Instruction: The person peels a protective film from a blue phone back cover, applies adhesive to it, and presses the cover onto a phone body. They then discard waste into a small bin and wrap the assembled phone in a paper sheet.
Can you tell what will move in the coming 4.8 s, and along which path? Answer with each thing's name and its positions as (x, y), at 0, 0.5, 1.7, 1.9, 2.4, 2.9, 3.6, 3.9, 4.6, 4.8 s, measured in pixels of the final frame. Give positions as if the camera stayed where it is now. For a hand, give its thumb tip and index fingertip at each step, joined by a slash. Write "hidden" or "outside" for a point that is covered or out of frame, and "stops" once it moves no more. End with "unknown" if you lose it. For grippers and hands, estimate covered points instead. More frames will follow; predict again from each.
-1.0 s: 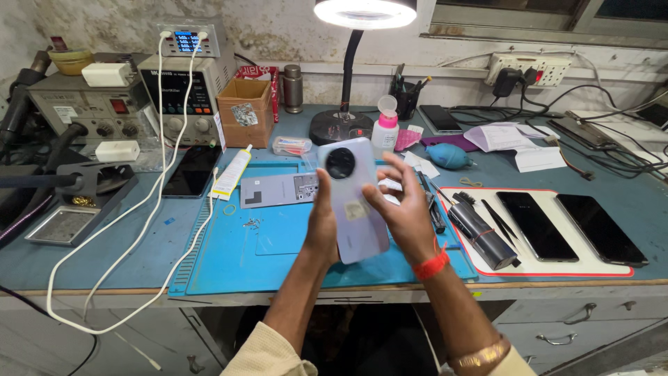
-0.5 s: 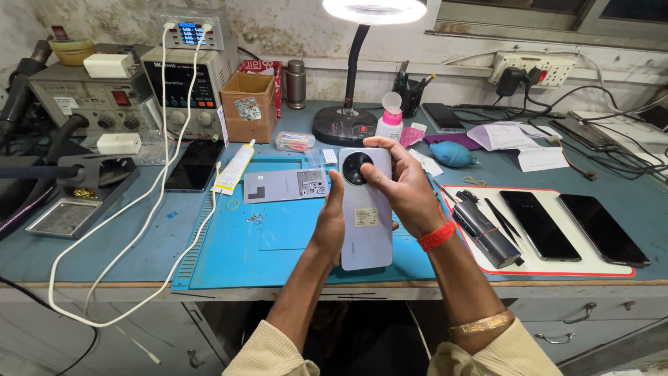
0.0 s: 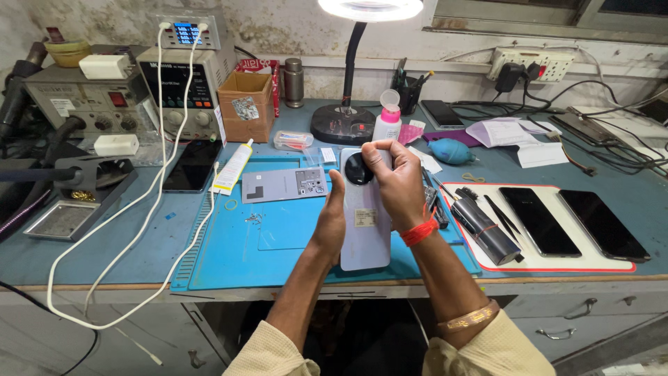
lavender-blue smartphone: (364, 209) (363, 209) (342, 202) (335, 195) (336, 191) (360, 192) (347, 190) (346, 210) (350, 221) (349, 218)
folded white paper sheet: (499, 132) (499, 132) (499, 132) (499, 132) (499, 132) (499, 132) (499, 132) (493, 128) (481, 132) (464, 165)
left hand: (332, 173)/(374, 174) (330, 169)/(381, 177) (314, 156)/(337, 136) (293, 156)/(323, 135) (287, 160)/(339, 145) (316, 158)/(370, 166) (314, 201)/(319, 191) (319, 229)/(306, 208) (348, 248)/(307, 205) (357, 247)/(313, 204)
right hand: (361, 147)/(361, 149) (357, 156)/(356, 152) (327, 206)/(360, 142) (328, 243)/(358, 169) (367, 209)/(368, 201) (372, 134)/(359, 140) (486, 155)/(493, 136) (472, 148)/(466, 134) (520, 135)/(514, 125) (503, 166)/(489, 147)

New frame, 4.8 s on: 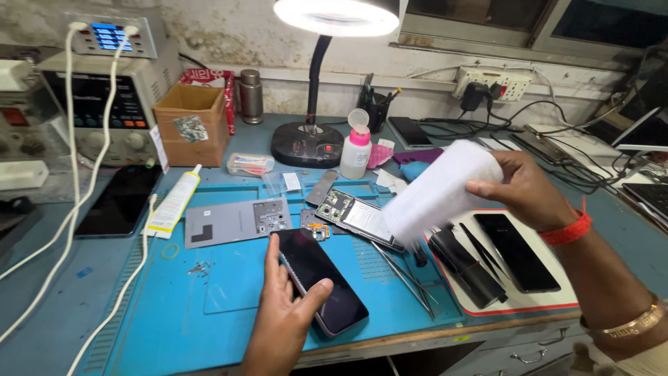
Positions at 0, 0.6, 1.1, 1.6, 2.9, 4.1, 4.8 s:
lavender-blue smartphone: (319, 281) (317, 312) (317, 312) (317, 312) (304, 278) (324, 227) (314, 215)
folded white paper sheet: (440, 193) (393, 239) (383, 278) (376, 218) (223, 189) (271, 212) (294, 225)
left hand: (326, 286)/(275, 234) (308, 303)/(274, 259) (376, 270)/(361, 165) (319, 246)/(313, 240) (189, 182)/(173, 141) (253, 230)/(238, 188) (275, 230)/(261, 203)
right hand: (475, 190)/(460, 169) (428, 215)/(406, 199) (385, 244)/(361, 230) (394, 160)/(389, 143) (294, 314)/(315, 253) (347, 228)/(327, 213) (322, 219)/(316, 199)

